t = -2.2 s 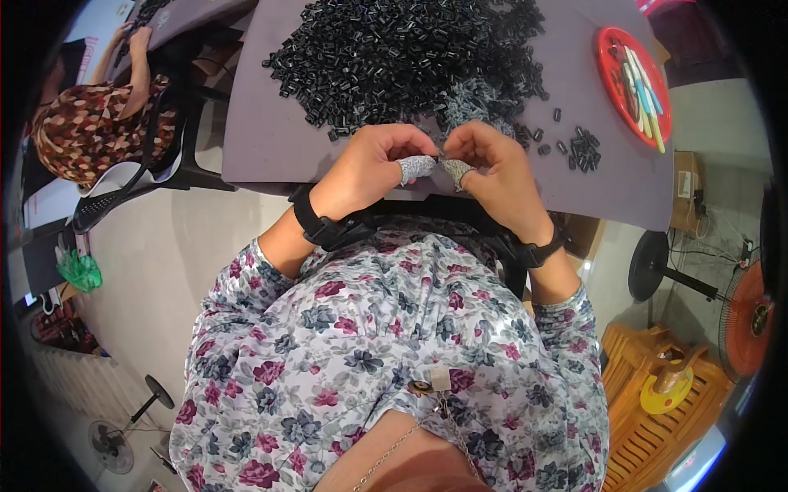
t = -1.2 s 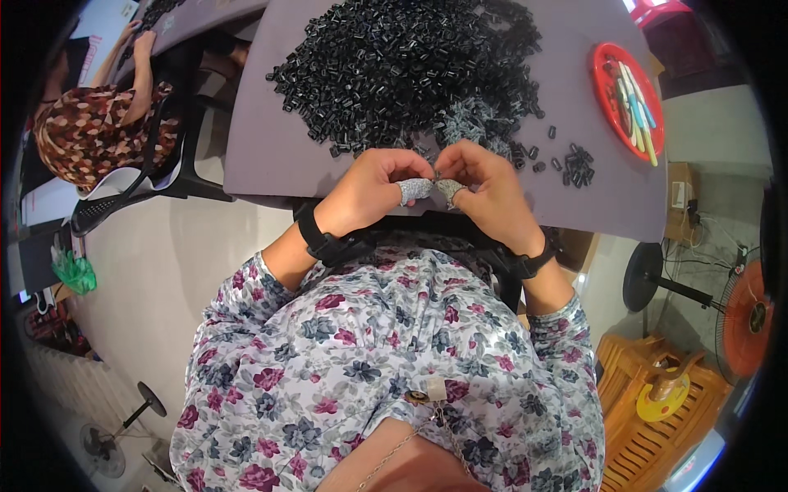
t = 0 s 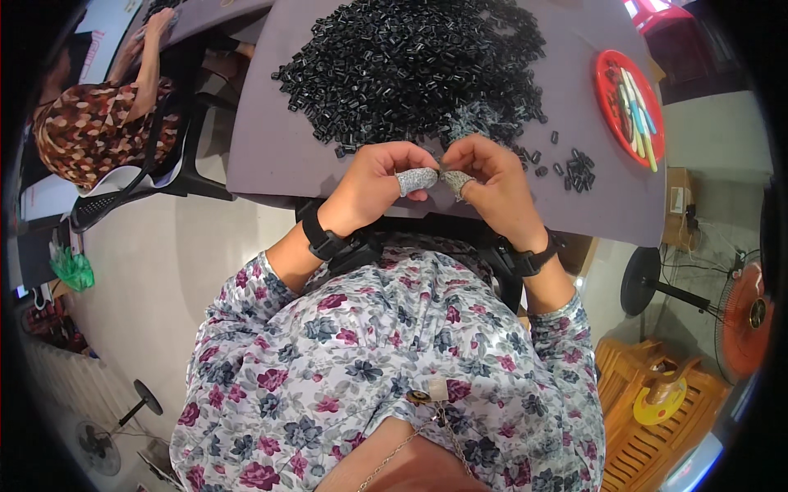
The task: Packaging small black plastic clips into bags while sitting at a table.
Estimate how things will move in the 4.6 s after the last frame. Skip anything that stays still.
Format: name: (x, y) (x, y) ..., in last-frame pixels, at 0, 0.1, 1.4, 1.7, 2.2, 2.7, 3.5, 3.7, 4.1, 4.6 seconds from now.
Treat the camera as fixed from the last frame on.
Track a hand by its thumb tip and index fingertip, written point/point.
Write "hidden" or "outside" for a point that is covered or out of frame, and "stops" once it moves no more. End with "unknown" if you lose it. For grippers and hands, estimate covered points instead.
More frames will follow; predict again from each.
small black plastic clip: (440, 171) (441, 171) (444, 172) (443, 173) (442, 174) (441, 173) (433, 159) (429, 159) (433, 163) (429, 155)
left hand: (427, 174)/(436, 167) (428, 174)/(437, 168) (431, 174)/(441, 169) (431, 174)/(441, 167) (431, 174)/(441, 169) (429, 175)/(437, 171) (417, 158)/(431, 153) (417, 154)/(430, 151) (415, 159)/(429, 156) (412, 154)/(423, 149)

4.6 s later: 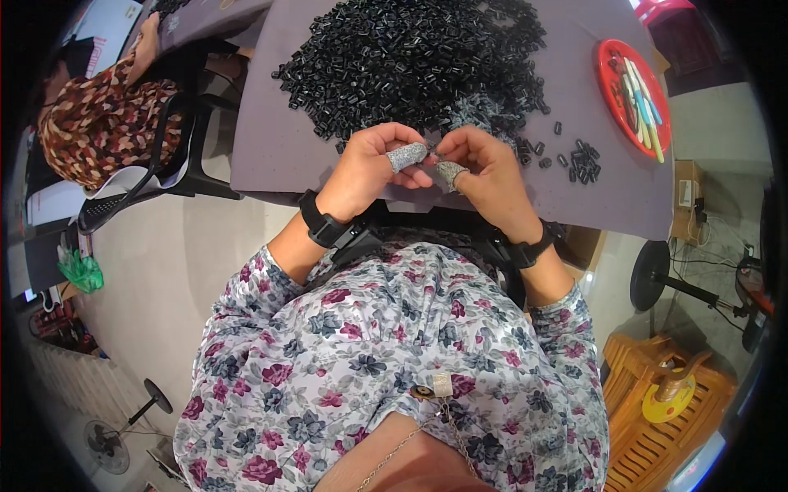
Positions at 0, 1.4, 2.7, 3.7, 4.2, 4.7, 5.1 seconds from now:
left hand: (413, 148)/(424, 142) (386, 134)/(396, 128) (399, 133)/(409, 126) (391, 139)/(404, 134) (393, 141)/(404, 136) (394, 136)/(405, 130) (397, 143)/(408, 139)
right hand: (449, 171)/(440, 153) (451, 98)/(446, 76) (439, 138)/(422, 122) (425, 147)/(414, 129) (430, 141)/(425, 130) (430, 136)/(426, 127) (425, 150)/(419, 140)

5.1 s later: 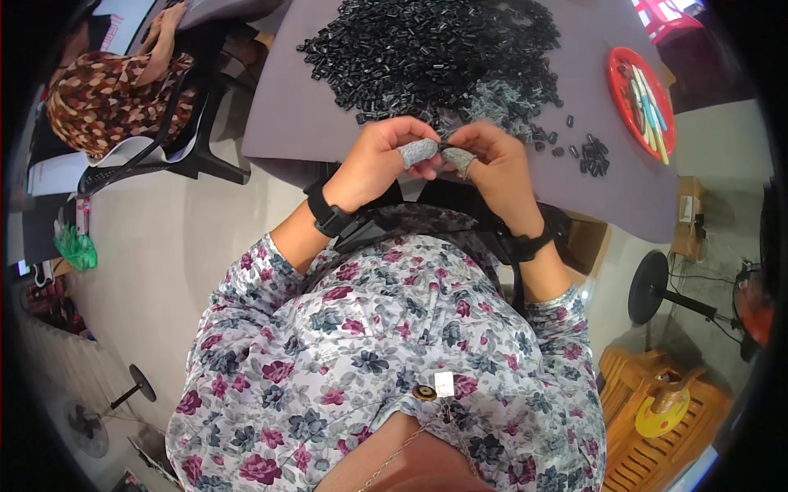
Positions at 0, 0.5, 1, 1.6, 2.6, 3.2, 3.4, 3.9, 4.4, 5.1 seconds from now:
small black plastic clip: (442, 145) (438, 169) (438, 174) (429, 166) (414, 131) (413, 130) (417, 134) hidden hidden hidden
small black plastic clip: hidden hidden hidden hidden hidden (451, 135) (445, 134) (438, 135) (420, 134) (423, 149)
left hand: (427, 145)/(438, 142) (426, 164)/(437, 164) (411, 176)/(435, 168) (410, 167)/(424, 161) (394, 131)/(407, 124) (394, 132)/(405, 124) (401, 134)/(410, 127) (415, 139)/(423, 130) (400, 134)/(410, 125) (407, 146)/(419, 134)
right hand: (455, 155)/(449, 143) (455, 179)/(445, 167) (456, 185)/(446, 174) (442, 177)/(432, 164) (436, 114)/(427, 102) (455, 143)/(455, 131) (456, 145)/(449, 133) (449, 144)/(441, 129) (468, 135)/(460, 117) (435, 165)/(421, 142)

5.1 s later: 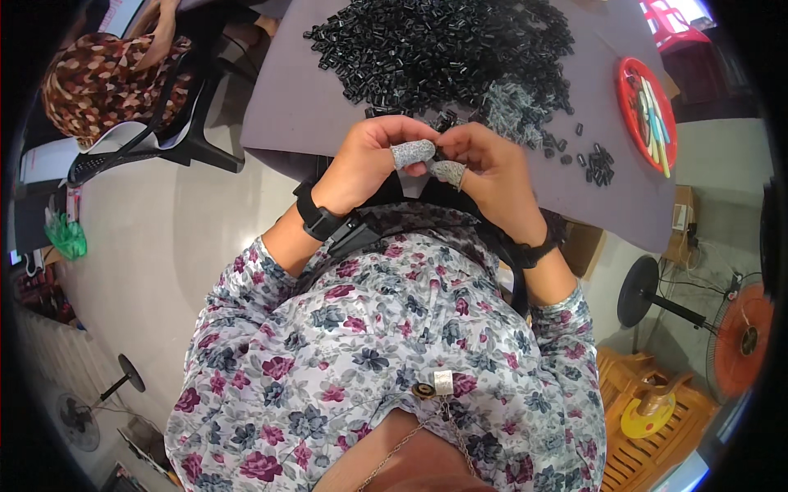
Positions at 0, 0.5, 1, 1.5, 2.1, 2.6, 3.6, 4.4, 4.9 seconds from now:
left hand: (422, 146)/(434, 134) (430, 167)/(445, 142) (419, 205)/(454, 168) (408, 136)/(436, 117) (387, 127)/(408, 118) (407, 145)/(430, 133) (410, 152)/(436, 139) stops
right hand: (448, 166)/(436, 142) (449, 182)/(433, 153) (435, 222)/(434, 197) (529, 168)/(541, 155) (474, 158)/(471, 146) (503, 168)/(500, 152) (493, 161)/(489, 146) (481, 154)/(485, 145) (489, 154)/(480, 133)

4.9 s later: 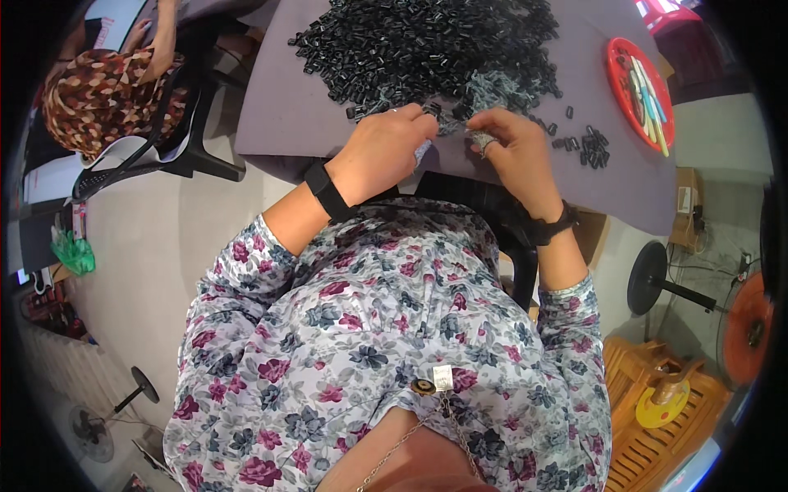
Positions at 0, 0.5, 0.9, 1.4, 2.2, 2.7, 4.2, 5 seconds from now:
small grey plastic insert: (468, 133) (455, 122) (453, 125) (456, 115) hidden hidden hidden hidden
small black plastic clip: hidden hidden hidden hidden hidden (433, 121) (438, 128) (439, 151)
left hand: (406, 147)/(427, 135) (426, 135)/(448, 119) (428, 133)/(444, 121) (429, 125)/(447, 113) (407, 105)/(430, 89) (415, 122)/(431, 113) (421, 125)/(431, 121) (429, 144)/(434, 143)
right hand: (483, 142)/(472, 122) (470, 133)/(466, 111) (468, 135)/(461, 113) (471, 126)/(460, 117) (485, 127)/(480, 119) (460, 135)/(456, 125) (457, 139)/(452, 130) (459, 160)/(450, 147)

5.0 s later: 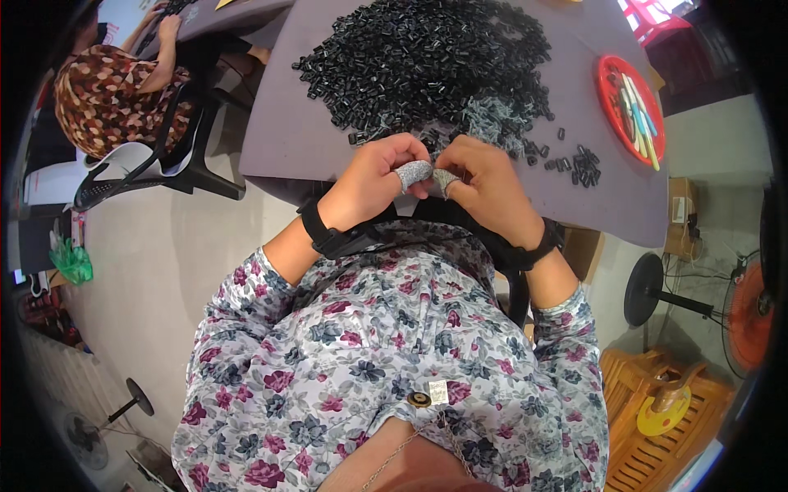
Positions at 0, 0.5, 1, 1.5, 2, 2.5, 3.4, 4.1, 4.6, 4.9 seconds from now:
left hand: (422, 165)/(427, 165) (418, 165)/(426, 163) (407, 167)/(416, 166) (378, 139)/(385, 136) stops
right hand: (451, 180)/(443, 169) (450, 183)/(443, 169) (435, 177)/(428, 170) (418, 123)/(407, 111) (428, 119)/(415, 106) (429, 124)/(419, 110) (465, 115)/(456, 105) (444, 116)/(428, 109) (445, 132)/(433, 124) (436, 139)/(428, 128)

